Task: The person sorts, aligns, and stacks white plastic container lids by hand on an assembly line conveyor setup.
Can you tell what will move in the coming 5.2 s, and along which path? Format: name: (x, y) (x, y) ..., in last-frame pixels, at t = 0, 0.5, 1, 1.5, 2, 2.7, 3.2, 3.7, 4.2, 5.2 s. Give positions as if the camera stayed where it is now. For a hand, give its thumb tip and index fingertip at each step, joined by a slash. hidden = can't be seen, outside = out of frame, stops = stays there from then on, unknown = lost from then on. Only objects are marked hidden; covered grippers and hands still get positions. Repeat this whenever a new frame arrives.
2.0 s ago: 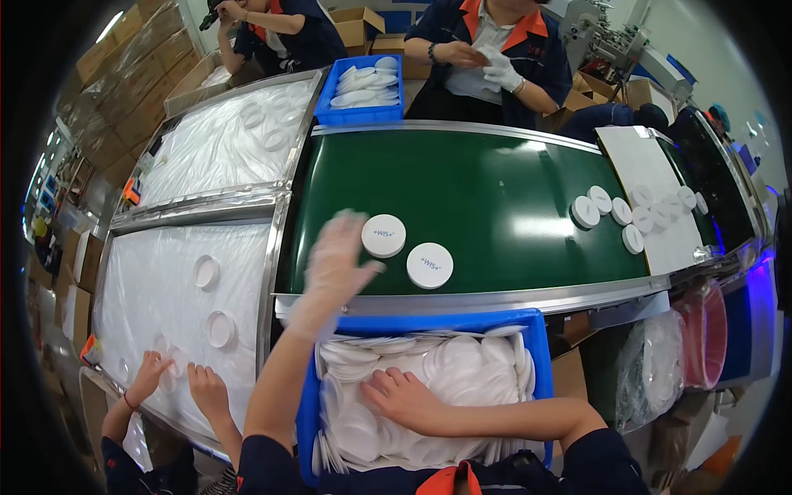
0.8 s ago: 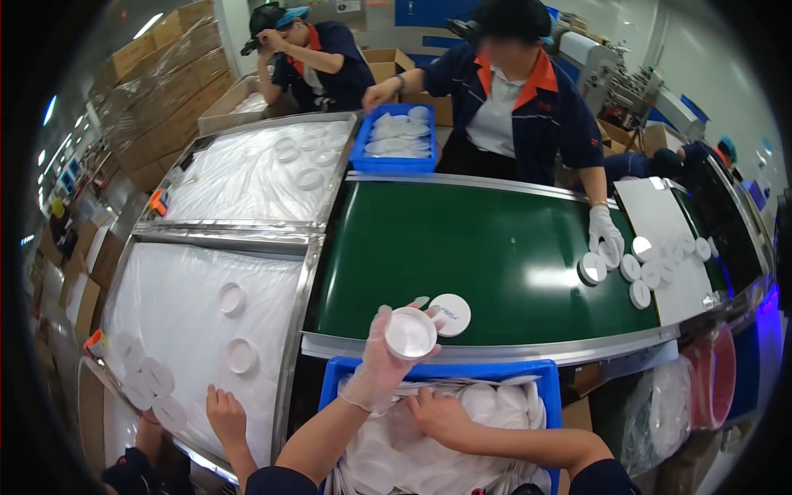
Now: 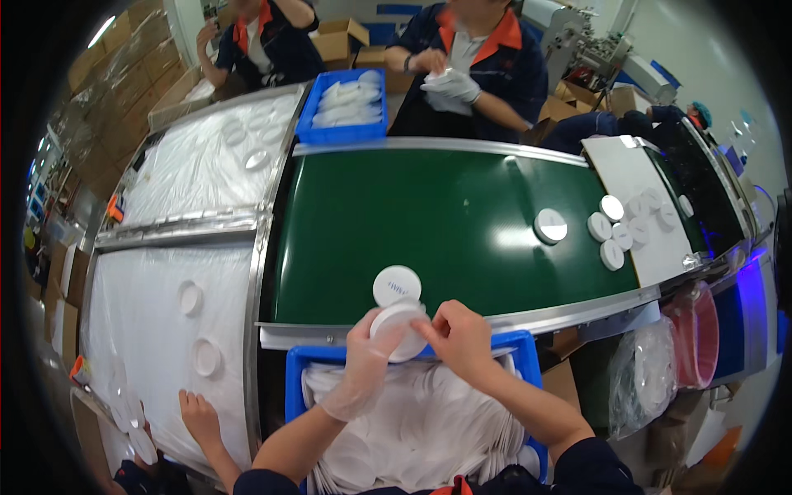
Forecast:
white plastic lid: (397, 333) (276, 280) (200, 297) stops
white plastic lid: (397, 286) (397, 286) (401, 281) (392, 322) (435, 389) (418, 407) (407, 341) (401, 343) (413, 341) (426, 336)
thin white liner disc: hidden hidden hidden (380, 411) (426, 354) (470, 373) (403, 340) (391, 349) (402, 344) hidden
left hand: (404, 328)/(401, 309) (266, 280)/(274, 268) (414, 308)/(395, 252) (349, 295)/(378, 282) (402, 393)/(429, 363) (404, 387)/(419, 390) (397, 341)/(397, 327) (378, 334)/(379, 331) (406, 350)/(395, 322) (425, 363)/(424, 355)
right hand: (425, 322)/(436, 323) (414, 349)/(414, 325) (384, 443)/(379, 434) (390, 405)/(393, 403) (447, 349)/(450, 347) (480, 381)/(488, 376) (411, 316)/(420, 310) (409, 339)/(408, 324) (415, 332)/(421, 326) (422, 321)/(427, 329)

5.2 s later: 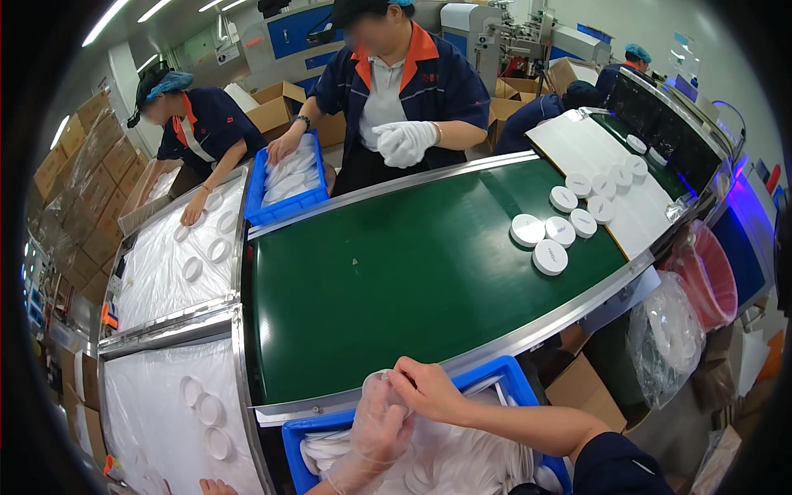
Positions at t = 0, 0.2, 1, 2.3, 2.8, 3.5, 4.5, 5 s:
white plastic lid: (386, 394) (373, 397) (183, 402) stops
white plastic lid: (549, 257) (549, 257) (549, 257) (523, 258) (513, 286) (327, 402) hidden hidden
thin white liner disc: hidden hidden hidden (474, 426) (553, 325) (343, 386) hidden hidden
left hand: (408, 413)/(401, 407) (396, 411)/(392, 404) (204, 406)/(200, 408) (528, 289)/(540, 261) (509, 281)/(509, 259) (339, 403)/(320, 383) (386, 374)/(351, 350) (390, 361)/(357, 346)
right hand: (392, 375)/(401, 381) (382, 377)/(390, 381) (420, 478)/(417, 469) (493, 418)/(501, 412) (563, 332)/(567, 336) (366, 372)/(354, 358) (197, 489)/(198, 472) (198, 494)/(199, 477)

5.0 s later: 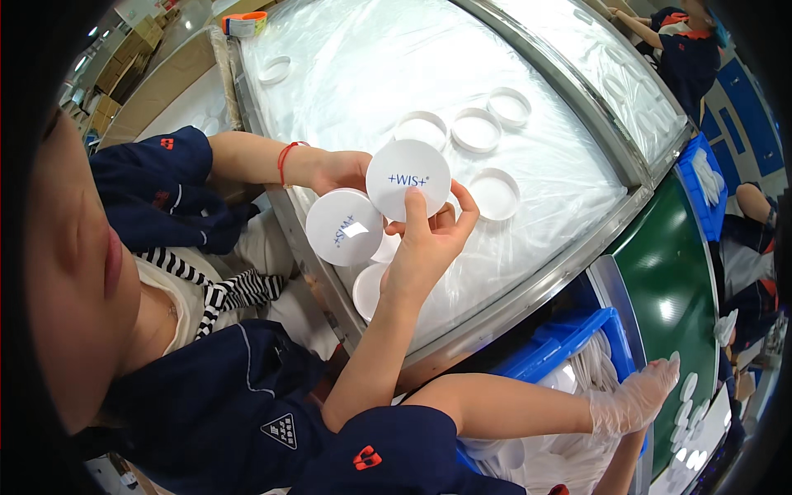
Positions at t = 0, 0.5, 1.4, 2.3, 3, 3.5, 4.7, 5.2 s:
white plastic lid: hidden hidden (675, 424) (674, 395) (547, 176) (509, 150) stops
left hand: (660, 385)/(670, 356) (677, 356)/(679, 338) (645, 419)/(649, 390) (650, 415)/(658, 381) (543, 192)/(551, 173) (662, 314)/(684, 291) (478, 207)/(481, 201) (468, 215)/(465, 208)
right hand: (414, 190)/(447, 182) (677, 368)/(675, 354) (667, 398)/(684, 392) (665, 360)/(670, 345) (617, 406)/(619, 399) (544, 438)/(550, 431) (602, 416)/(609, 416) (683, 367)/(673, 371)

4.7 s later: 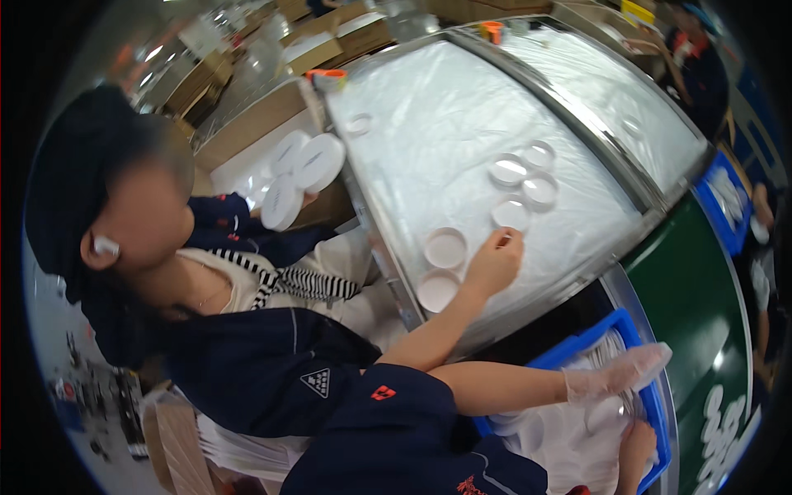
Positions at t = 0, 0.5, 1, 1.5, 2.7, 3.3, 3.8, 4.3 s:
white plastic lid: hidden hidden (659, 355) (649, 373) (508, 279) stops
white plastic lid: (358, 125) (358, 125) (358, 125) (358, 125) (358, 125) (430, 143) (540, 185) (630, 299)
white plastic lid: hidden hidden hidden hidden (361, 134) (409, 144) (490, 167) (588, 262)
left hand: (517, 240)/(519, 235) (509, 246)/(506, 240) (502, 241)/(498, 237) (649, 358)/(647, 357) (421, 114)/(416, 113) (367, 125)/(359, 113) (507, 167)/(523, 165) (611, 256)/(625, 270)
right hand: (629, 429)/(636, 430) (700, 368)/(691, 374) (665, 372)/(661, 384) (666, 365)/(660, 366) (581, 403)/(583, 388) (583, 392)/(584, 380) (571, 398)/(575, 381) (568, 399)/(572, 380)

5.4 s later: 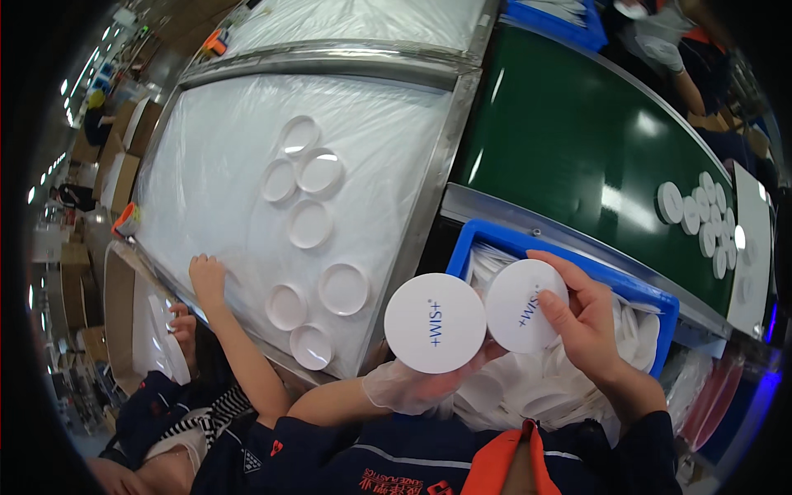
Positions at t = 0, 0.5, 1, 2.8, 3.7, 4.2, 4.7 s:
white plastic lid: (526, 306) (520, 316) (491, 316) (499, 322) (484, 340) (479, 349) (476, 341)
white plastic lid: (434, 323) (426, 330) (393, 337) (408, 361) (398, 370) (395, 369) (388, 372)
left hand: (457, 307)/(492, 297) (445, 317)/(484, 301) (408, 329)/(461, 300) (457, 388)/(498, 387) (452, 383)/(499, 371) (276, 406)/(258, 410) (247, 336)/(250, 329)
right hand: (537, 300)/(532, 256) (558, 273)/(526, 262) (540, 272)/(503, 268) (536, 295)/(509, 291) (511, 333)/(495, 302) (499, 365)/(488, 302) (497, 373)/(482, 307)

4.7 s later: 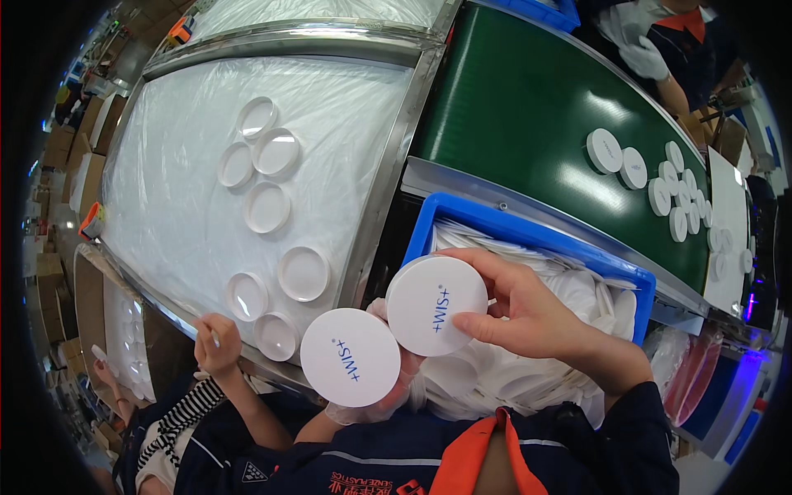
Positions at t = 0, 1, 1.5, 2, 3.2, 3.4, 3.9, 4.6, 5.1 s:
white plastic lid: (436, 306) (427, 295) (442, 265) (495, 263) (546, 306) (536, 311) (405, 212) (416, 251) (430, 297)
white plastic lid: (350, 358) (346, 346) (185, 256) (176, 238) hidden hidden hidden hidden hidden
thin white liner disc: hidden hidden hidden hidden hidden hidden (601, 302) (594, 299) (562, 287)
left hand: (206, 324)/(208, 317) (314, 322)/(337, 281) (194, 249)/(195, 243) (330, 205)/(368, 181) (556, 335)/(545, 303) (543, 338)/(534, 305) (374, 224)/(386, 208) (416, 217)/(428, 206) (424, 311)/(426, 264)
right hand: (459, 323)/(436, 257) (454, 309)/(432, 262) (465, 281)/(459, 271) (518, 306)/(528, 286) (545, 355)/(566, 287) (536, 361)/(555, 302) (610, 309)/(609, 309) (609, 306)/(604, 311) (578, 292)/(576, 294)

